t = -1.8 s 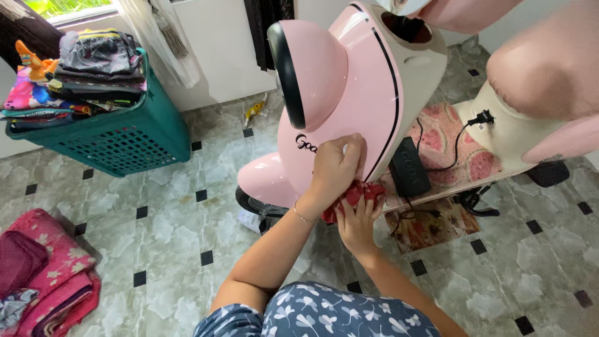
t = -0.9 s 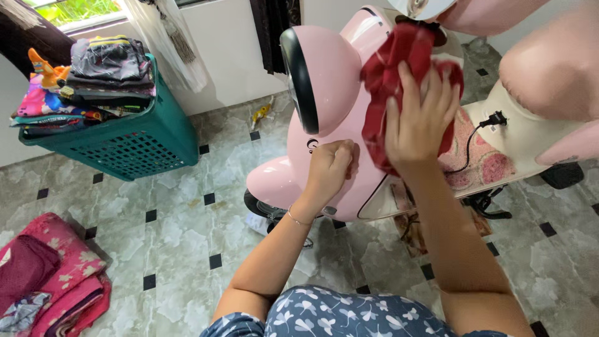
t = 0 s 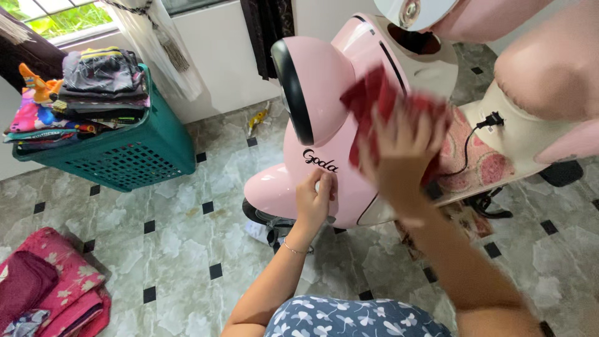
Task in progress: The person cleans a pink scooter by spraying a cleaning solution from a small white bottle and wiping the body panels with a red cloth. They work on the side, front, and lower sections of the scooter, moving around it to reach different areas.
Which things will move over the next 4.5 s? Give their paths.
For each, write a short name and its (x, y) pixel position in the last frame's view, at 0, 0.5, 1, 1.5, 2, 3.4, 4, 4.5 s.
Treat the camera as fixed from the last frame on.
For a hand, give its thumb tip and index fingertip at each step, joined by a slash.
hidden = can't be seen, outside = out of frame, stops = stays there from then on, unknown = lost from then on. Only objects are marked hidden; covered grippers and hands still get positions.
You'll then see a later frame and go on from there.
red cloth: (388, 122) (403, 97) (376, 177) (436, 92) (377, 151) (354, 177) (291, 45) (305, 89)
left hand: (328, 172)/(331, 184) (329, 175)/(316, 148) (327, 181)/(318, 153) (328, 176)/(318, 147) (329, 179)/(316, 149) (326, 182)/(320, 162) (328, 179)/(317, 148) (329, 181)/(325, 163)
right hand: (363, 141)/(375, 113) (384, 122)/(399, 85) (360, 188)/(382, 164) (444, 87)/(467, 63) (357, 165)/(371, 139) (344, 187)/(342, 165) (276, 6)/(279, 9) (294, 122)/(301, 85)

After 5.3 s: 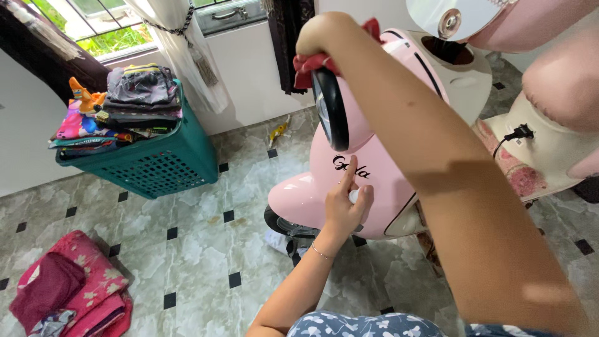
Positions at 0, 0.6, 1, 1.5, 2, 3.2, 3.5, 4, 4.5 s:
red cloth: (323, 58) (344, 66) (337, 90) (385, 79) (424, 110) (379, 189) (383, 191) (386, 203) (416, 135)
small white spray bottle: (354, 196) (354, 197) (351, 200) (324, 196) (347, 156) (320, 203) (314, 213) (339, 216) (340, 220)
left hand: (367, 188)/(351, 157) (369, 189)/(353, 159) (365, 191)/(354, 165) (338, 183)/(329, 155) (367, 148)/(347, 102) (335, 194)/(324, 174) (328, 204)/(318, 186) (353, 212)/(341, 187) (355, 216)/(339, 181)
right hand: (304, 66)/(308, 65) (337, 79)/(343, 52) (331, 108)/(331, 79) (376, 85)/(389, 65) (412, 110)/(409, 87) (358, 209)/(356, 184) (369, 199)/(369, 177) (368, 215)/(379, 199) (419, 160)/(426, 131)

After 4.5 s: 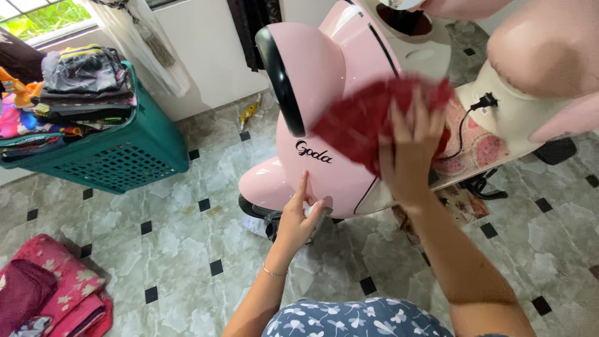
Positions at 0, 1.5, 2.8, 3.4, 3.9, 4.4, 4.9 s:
red cloth: (379, 117) (389, 133) (413, 95) (440, 87) (431, 107) (393, 148) (391, 107)
small white spray bottle: (308, 211) (314, 222) (335, 210) (337, 213) stops
left hand: (322, 205)/(304, 170) (341, 212)/(313, 169) (372, 201)/(349, 155) (374, 201)/(350, 154) (377, 202)/(353, 156) (379, 205)/(358, 168) (376, 207)/(354, 162)
right hand: (383, 144)/(389, 113) (369, 149)/(381, 121) (424, 104)/(443, 87) (452, 55)/(458, 51) (447, 96)/(449, 82) (406, 152)/(415, 133) (384, 111)/(394, 80)

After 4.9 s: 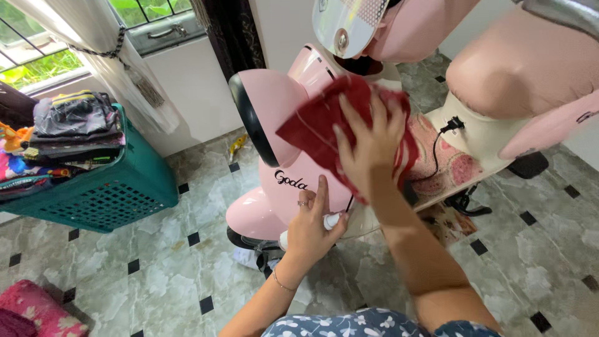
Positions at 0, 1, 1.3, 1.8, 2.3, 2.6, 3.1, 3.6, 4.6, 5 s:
red cloth: (344, 126) (430, 24) (421, 53) (429, 16) (430, 17) (439, 18) (429, 30) (434, 29) (434, 38) (434, 16)
right hand: (340, 130)/(344, 102) (432, 21)/(430, 25) (382, 54)/(404, 43) outside outside (462, 4)/outside (480, 10)/outside (487, 9)/outside (443, 29)/(483, 20) outside

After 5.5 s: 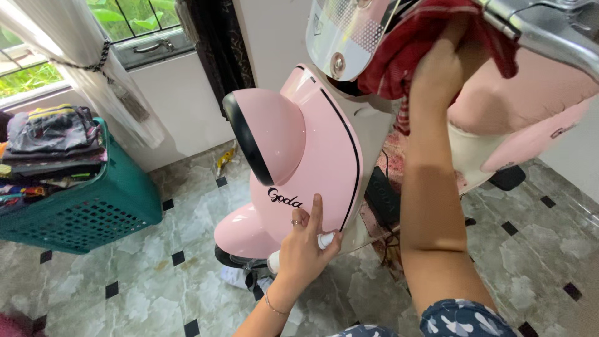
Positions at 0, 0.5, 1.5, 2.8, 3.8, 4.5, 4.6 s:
red cloth: (421, 45) (422, 84) (344, 214) (340, 220) (312, 203) hidden hidden
small white spray bottle: (300, 251) (302, 252) (319, 243) (294, 262) (220, 333) (222, 317) (222, 311)
left hand: (338, 236)/(314, 193) (338, 236)/(312, 195) (336, 234)/(308, 197) (304, 254)/(293, 223) (228, 301)/(235, 317) (220, 287)/(234, 295) (224, 283)/(235, 287)
right hand: (456, 19)/(452, 18) (414, 74)/(419, 65) (340, 218)/(353, 194) (330, 224)/(329, 204) (295, 213)/(301, 197) unknown

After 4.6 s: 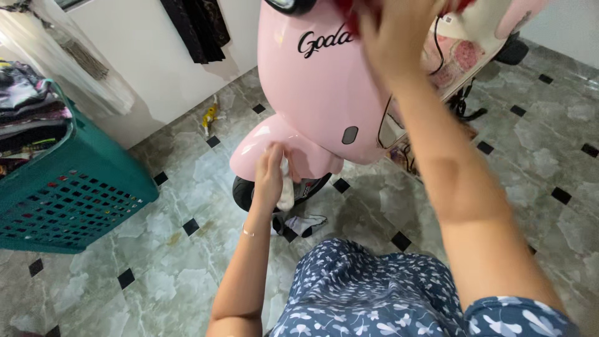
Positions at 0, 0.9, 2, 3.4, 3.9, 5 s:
red cloth: hidden (394, 148) (396, 156) (365, 139) (379, 145) (375, 83)
small white spray bottle: (285, 184) (363, 96) (369, 95) (287, 177) (342, 174) (313, 177)
left hand: (280, 144)/(293, 153) (387, 97)/(354, 44) (390, 95)/(362, 46) (283, 141)/(288, 150) (376, 165)/(350, 121) (325, 169)/(306, 152)

